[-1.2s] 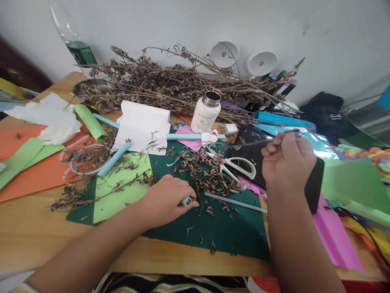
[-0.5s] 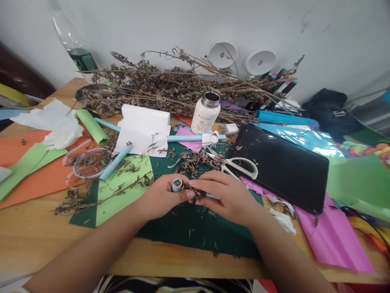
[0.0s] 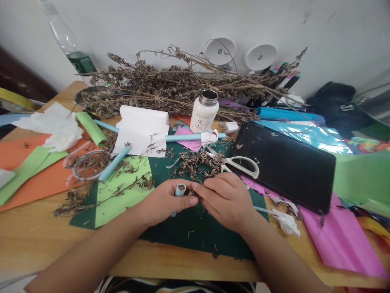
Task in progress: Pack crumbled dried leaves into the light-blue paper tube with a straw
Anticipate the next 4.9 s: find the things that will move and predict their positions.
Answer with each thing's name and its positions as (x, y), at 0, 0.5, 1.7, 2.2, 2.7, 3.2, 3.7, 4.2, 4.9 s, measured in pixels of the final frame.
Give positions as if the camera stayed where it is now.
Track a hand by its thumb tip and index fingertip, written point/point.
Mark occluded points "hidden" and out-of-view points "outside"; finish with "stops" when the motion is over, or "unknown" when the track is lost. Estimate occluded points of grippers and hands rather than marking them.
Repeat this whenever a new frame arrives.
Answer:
light-blue paper tube: (179, 193) (191, 203) (188, 204) (190, 209) hidden hidden hidden hidden hidden
pinch of crumbled dried leaves: (196, 195) (199, 203) (193, 210) (194, 212) (192, 212) (194, 213) (192, 210) (193, 212) (196, 210)
left hand: (200, 200)/(200, 197) (202, 222)/(203, 174) (183, 195)/(197, 208) (190, 210)/(199, 201) (189, 210)/(190, 211) (189, 210)/(189, 215) (190, 212)/(186, 213) (187, 211)/(186, 212) (191, 212)/(194, 215)
right hand: (201, 193)/(195, 187) (203, 200)/(194, 198) (202, 212)/(193, 211) (200, 211)/(197, 213) (196, 213)/(197, 212) (197, 215)/(196, 216) (196, 212)/(193, 212) (201, 213)/(195, 215) (196, 210)/(198, 207)

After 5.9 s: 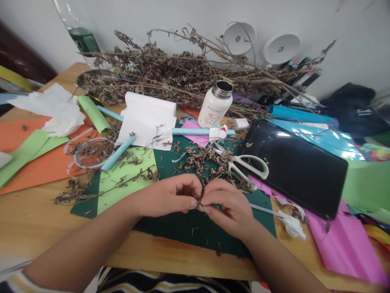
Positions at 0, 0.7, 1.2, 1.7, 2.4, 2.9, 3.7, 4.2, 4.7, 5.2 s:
light-blue paper tube: hidden hidden hidden hidden (200, 205) (199, 206) (196, 209) (197, 213) stops
translucent plastic straw: (257, 208) (257, 208) (257, 208) (257, 208) (257, 208) (251, 203) hidden (282, 215) (268, 217) (256, 219)
left hand: (197, 205)/(197, 201) (200, 221)/(198, 212) (197, 214)/(199, 211) (203, 214)/(199, 204) (205, 218)/(205, 208) (201, 212)/(204, 218) (202, 214)/(203, 222) (206, 220)/(199, 220) (204, 219)/(197, 221) (204, 224)/(198, 221)
right hand: (205, 204)/(202, 206) (203, 212)/(210, 207) (200, 209)/(207, 207) (205, 213)/(206, 213) (209, 208)/(212, 197) (260, 204)/(259, 195) unknown

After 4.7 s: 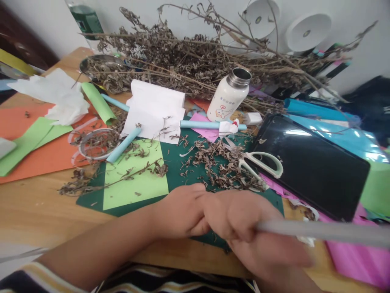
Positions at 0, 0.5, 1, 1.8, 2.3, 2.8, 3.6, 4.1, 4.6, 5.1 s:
light-blue paper tube: (209, 212) (210, 213) (211, 213) (212, 211) (213, 212) (212, 212) (211, 213) (212, 214) (217, 213) (214, 213)
translucent plastic straw: (323, 229) (305, 227) (316, 214) (351, 205) (334, 228) (283, 270) (328, 250) (363, 225) outside (326, 231)
left hand: (217, 218)/(207, 219) (220, 225)/(209, 219) (219, 223)/(207, 219) (214, 210)/(208, 222) (224, 222)/(209, 222) (214, 217)/(207, 222) (221, 222)/(207, 221) (219, 221)/(208, 220) (219, 221)/(211, 215) (222, 221)/(209, 222)

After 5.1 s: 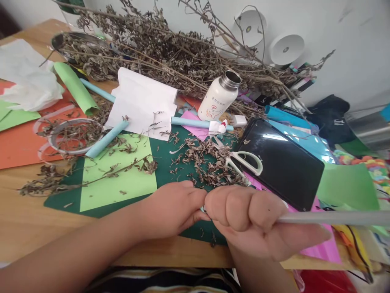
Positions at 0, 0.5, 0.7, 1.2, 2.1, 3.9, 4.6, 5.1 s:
translucent plastic straw: (302, 217) (293, 210) (340, 192) (306, 190) (294, 205) (285, 234) (321, 203) (320, 222)
left hand: (211, 216)/(198, 218) (212, 209)/(199, 214) (213, 215)/(200, 210) (218, 220)/(200, 214) (214, 215)/(203, 225) (217, 219)/(209, 223) (216, 221)/(203, 219) (213, 217)/(205, 223)
right hand: (341, 231)/(264, 227) (300, 217)/(252, 223) (372, 194)/(298, 207) (322, 197)/(267, 210) (314, 208)/(257, 216) (298, 246)/(245, 239) (351, 216)/(275, 221) unknown

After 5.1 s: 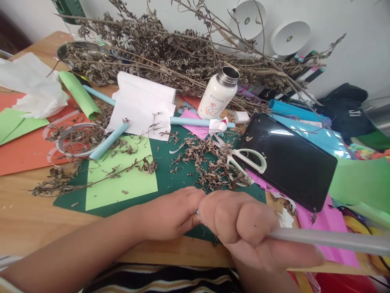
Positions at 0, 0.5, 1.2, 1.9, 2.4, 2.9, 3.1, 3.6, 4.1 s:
light-blue paper tube: (198, 212) (203, 210) (205, 210) (203, 206) (202, 207) (200, 212) (194, 213) (187, 201) (183, 200)
translucent plastic straw: (314, 222) (316, 248) (292, 222) (299, 196) (254, 174) (236, 166) (247, 180) (231, 201) (215, 190)
left hand: (210, 216)/(204, 222) (209, 217)/(204, 220) (210, 218)/(202, 217) (208, 212)/(206, 215) (207, 218)/(204, 216) (209, 224)/(204, 219) (204, 217)/(193, 226) (192, 207)/(184, 200) (191, 198)/(178, 199)

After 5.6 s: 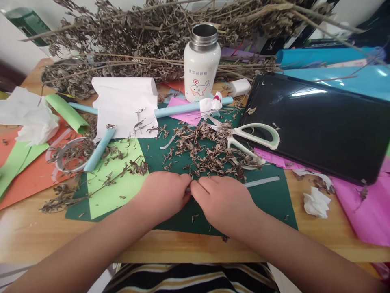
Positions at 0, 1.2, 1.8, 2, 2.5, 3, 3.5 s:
light-blue paper tube: hidden (135, 163) (159, 170) (162, 172) (174, 167) (177, 164) (177, 168)
translucent plastic straw: (253, 183) (268, 157) (265, 189) stops
left hand: (186, 188)/(179, 193) (119, 125)/(119, 143) (148, 136)/(149, 152) (153, 138)/(155, 155) (163, 135)/(167, 150) (164, 137)/(169, 149) (163, 139)/(167, 153)
right hand: (207, 192)/(200, 197) (218, 171)/(212, 161) (187, 209)/(179, 189) (183, 205)/(177, 192) (195, 195)/(191, 190) (195, 181)/(194, 185) (194, 183)/(195, 188)

